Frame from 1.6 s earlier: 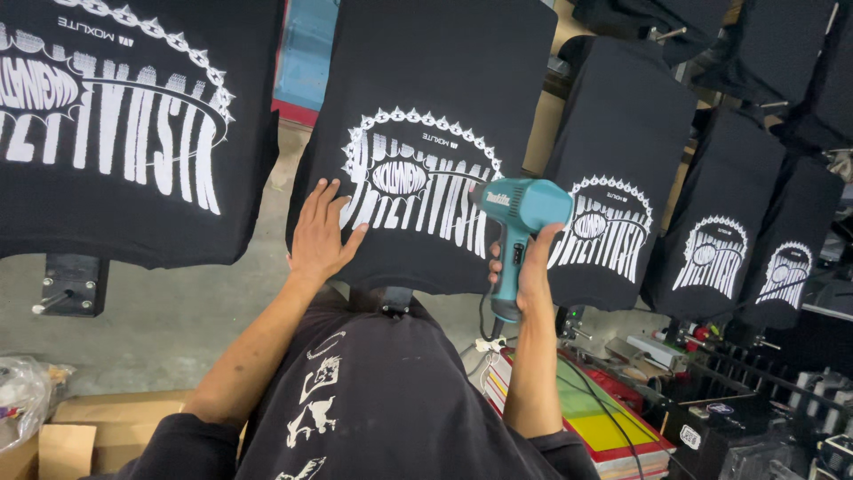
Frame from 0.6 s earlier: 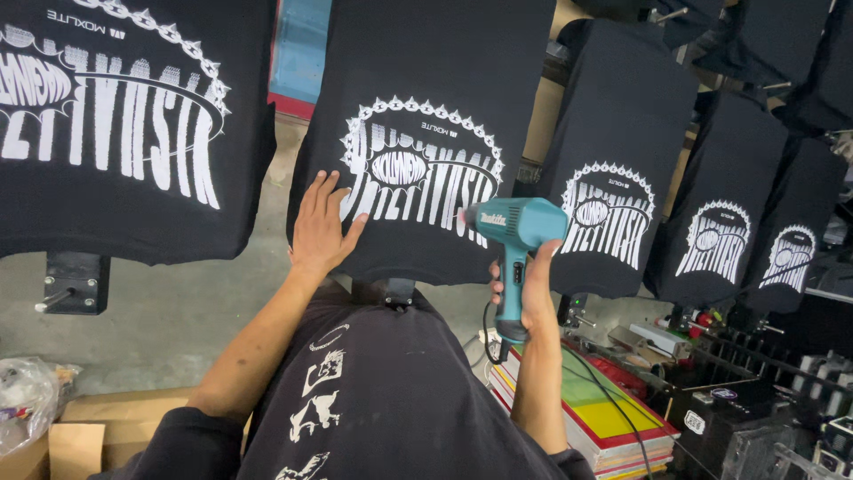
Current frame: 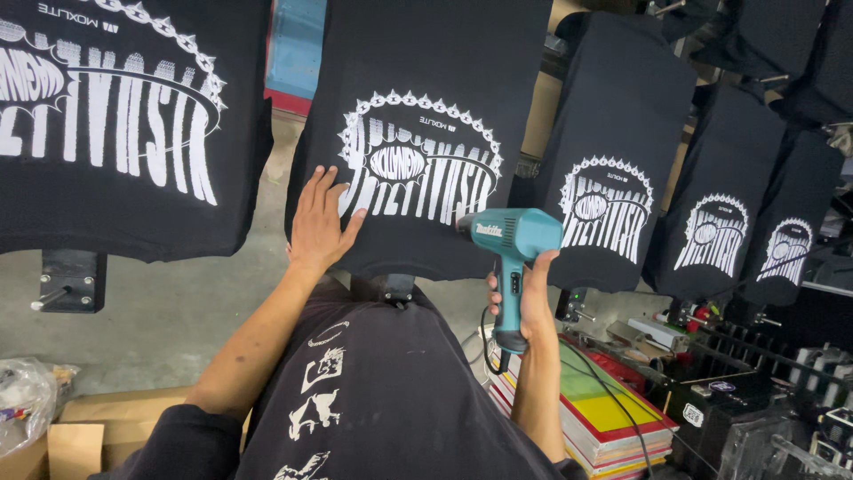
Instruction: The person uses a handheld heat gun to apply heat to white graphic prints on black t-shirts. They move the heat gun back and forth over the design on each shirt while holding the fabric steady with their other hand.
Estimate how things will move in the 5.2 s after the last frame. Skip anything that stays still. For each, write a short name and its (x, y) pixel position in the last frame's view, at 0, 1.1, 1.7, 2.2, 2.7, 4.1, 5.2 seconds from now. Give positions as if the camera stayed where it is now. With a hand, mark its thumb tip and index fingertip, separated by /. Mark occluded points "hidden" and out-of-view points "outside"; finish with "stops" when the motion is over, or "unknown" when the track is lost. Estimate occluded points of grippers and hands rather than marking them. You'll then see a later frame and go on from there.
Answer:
teal Makita heat gun: (513, 249) (524, 180) (511, 169) (510, 180) (506, 176) (497, 225) (511, 259)
right hand: (559, 255)/(496, 273) (579, 183)/(510, 207) (544, 171)/(493, 188) (555, 186)/(490, 205) (544, 178)/(489, 198) (547, 227)/(483, 250) (558, 271)/(492, 288)

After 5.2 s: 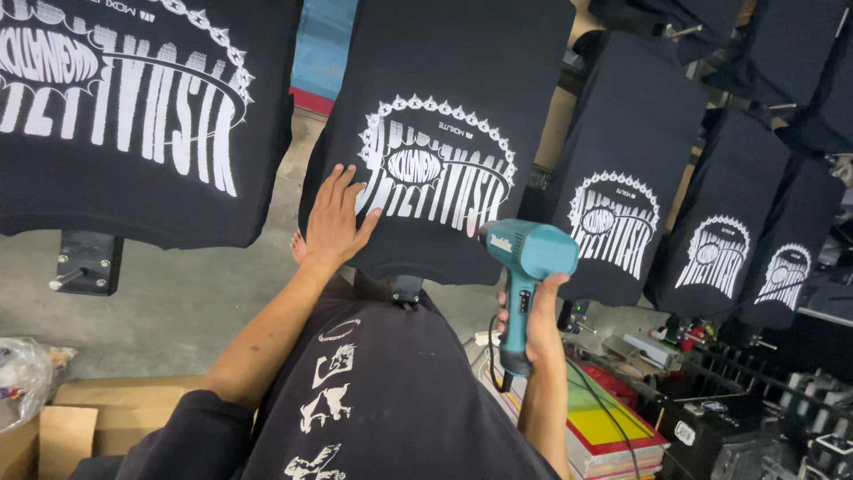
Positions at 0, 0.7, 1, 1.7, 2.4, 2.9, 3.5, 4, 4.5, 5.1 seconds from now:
teal Makita heat gun: (525, 265) (521, 277) (522, 260) (522, 176) (502, 193) (496, 219) (494, 249) (490, 254) (493, 247) (507, 208)
left hand: (382, 215)/(363, 192) (382, 216)/(363, 194) (382, 214)/(363, 192) (385, 226)/(362, 193) (383, 247)/(369, 203) stops
right hand: (573, 280)/(504, 293) (577, 307)/(502, 313) (572, 283)/(501, 291) (576, 185)/(504, 205) (549, 204)/(483, 219) (541, 226)/(479, 243) (545, 256)/(473, 274) (536, 266)/(467, 285) (543, 256)/(472, 273) (560, 218)/(490, 234)

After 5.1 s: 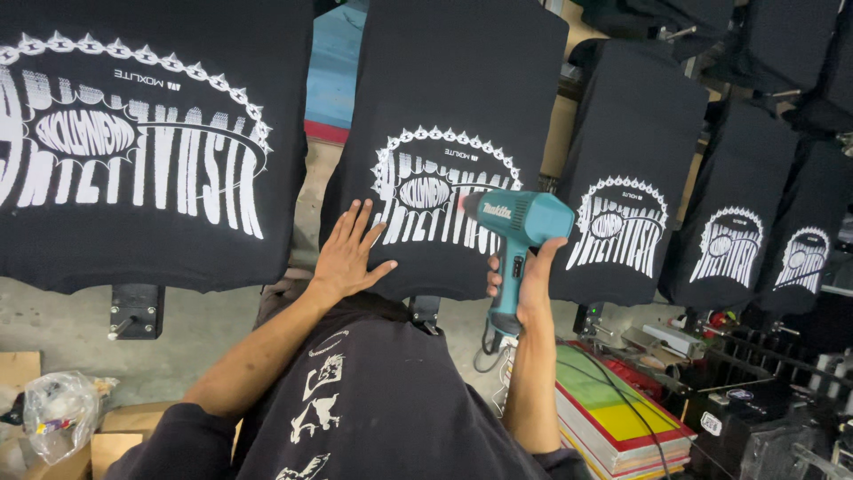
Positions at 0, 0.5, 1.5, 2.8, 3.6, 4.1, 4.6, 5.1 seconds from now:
teal Makita heat gun: (517, 235) (521, 208) (507, 245) (503, 217) (497, 227) (492, 263) (492, 260) (504, 226)
right hand: (569, 243)/(503, 258) (574, 218)/(505, 234) (556, 251)/(494, 269) (548, 220)/(489, 238) (542, 234)/(483, 251) (537, 268)/(475, 289) (539, 266)/(476, 281) (552, 237)/(489, 253)

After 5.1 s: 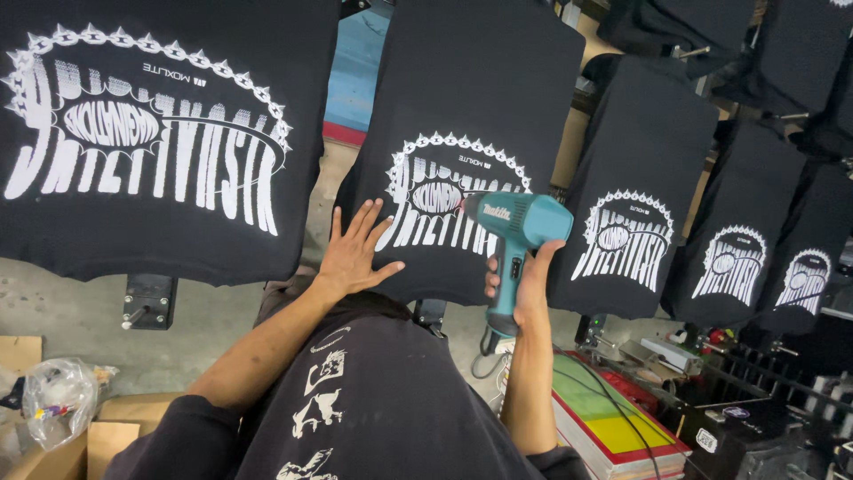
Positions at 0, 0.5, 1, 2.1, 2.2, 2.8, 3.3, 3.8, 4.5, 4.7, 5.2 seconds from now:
teal Makita heat gun: (516, 235) (518, 211) (512, 214) (488, 269) (490, 263) (508, 220) (504, 226) (503, 219) (485, 203) (480, 200) (472, 196)
right hand: (563, 248)/(499, 260) (568, 222)/(503, 235) (562, 225)/(495, 242) (530, 276)/(469, 294) (530, 272)/(471, 290) (559, 228)/(494, 244) (555, 233)/(491, 249) (547, 228)/(487, 241) (533, 209)/(471, 231) (530, 206)/(466, 225) (524, 204)/(459, 222)

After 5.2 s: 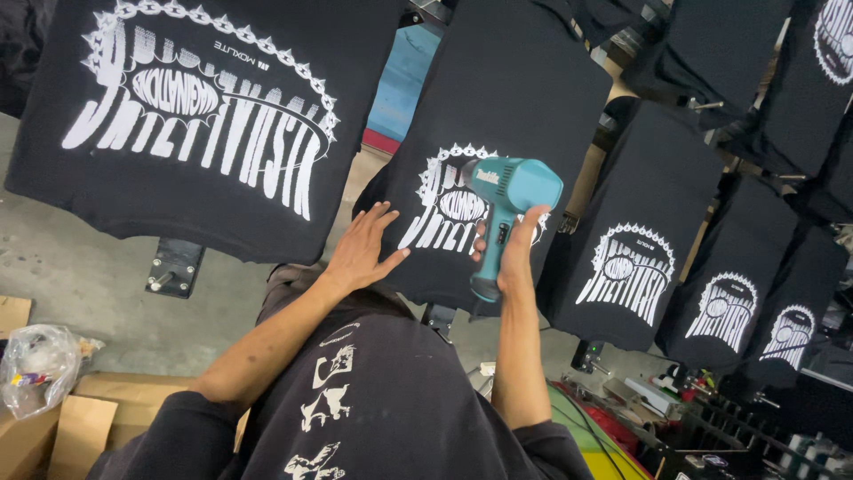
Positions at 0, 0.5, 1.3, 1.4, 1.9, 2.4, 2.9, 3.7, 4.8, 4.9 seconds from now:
teal Makita heat gun: (505, 201) (497, 210) (497, 212) (494, 212) (484, 194) (479, 205) (480, 216) (480, 236) (460, 265) (458, 268)
left hand: (409, 259)/(399, 219) (408, 257)/(397, 218) (403, 253)/(390, 216) (403, 253)/(391, 215) (403, 251)/(390, 213) (401, 245)/(387, 210) stops
right hand: (556, 213)/(489, 226) (546, 218)/(481, 232) (541, 218)/(480, 234) (546, 218)/(480, 232) (537, 203)/(471, 219) (529, 211)/(464, 231) (523, 221)/(462, 240) (522, 243)/(462, 268) (499, 273)/(443, 302) (501, 272)/(443, 303)

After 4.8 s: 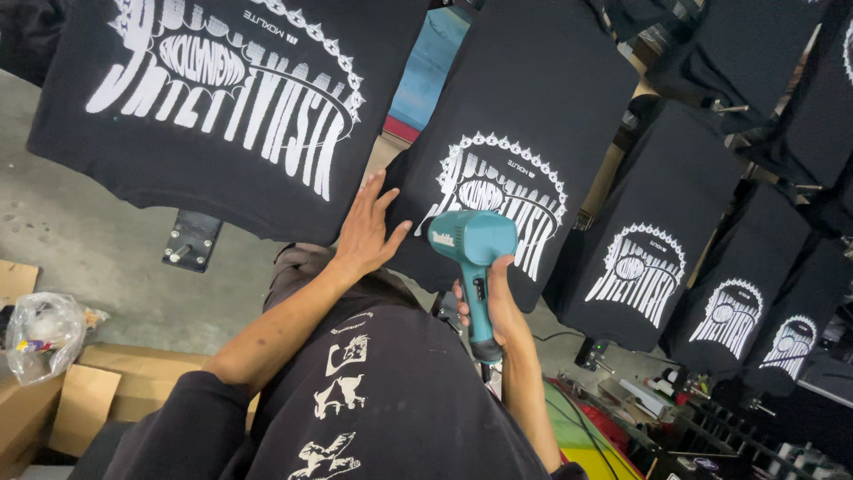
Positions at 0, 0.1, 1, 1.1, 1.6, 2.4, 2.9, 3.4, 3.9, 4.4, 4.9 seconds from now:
teal Makita heat gun: (475, 255) (472, 257) (511, 266) (509, 264) (481, 253) (488, 260) (501, 248) (512, 245) (511, 259) stops
left hand: (412, 229)/(399, 196) (412, 229)/(399, 196) (412, 228)/(398, 195) (413, 228)/(400, 195) (409, 224)/(399, 192) (406, 219)/(394, 186) (407, 221)/(396, 188) (409, 225)/(401, 193) (416, 234)/(410, 201) stops
right hand: (514, 264)/(454, 291) (516, 264)/(454, 292) (567, 280)/(489, 297) (556, 284)/(485, 299) (522, 266)/(457, 298) (531, 272)/(467, 301) (551, 262)/(477, 280) (546, 266)/(480, 279) (558, 271)/(482, 290) (555, 271)/(481, 281) (547, 283)/(479, 295)

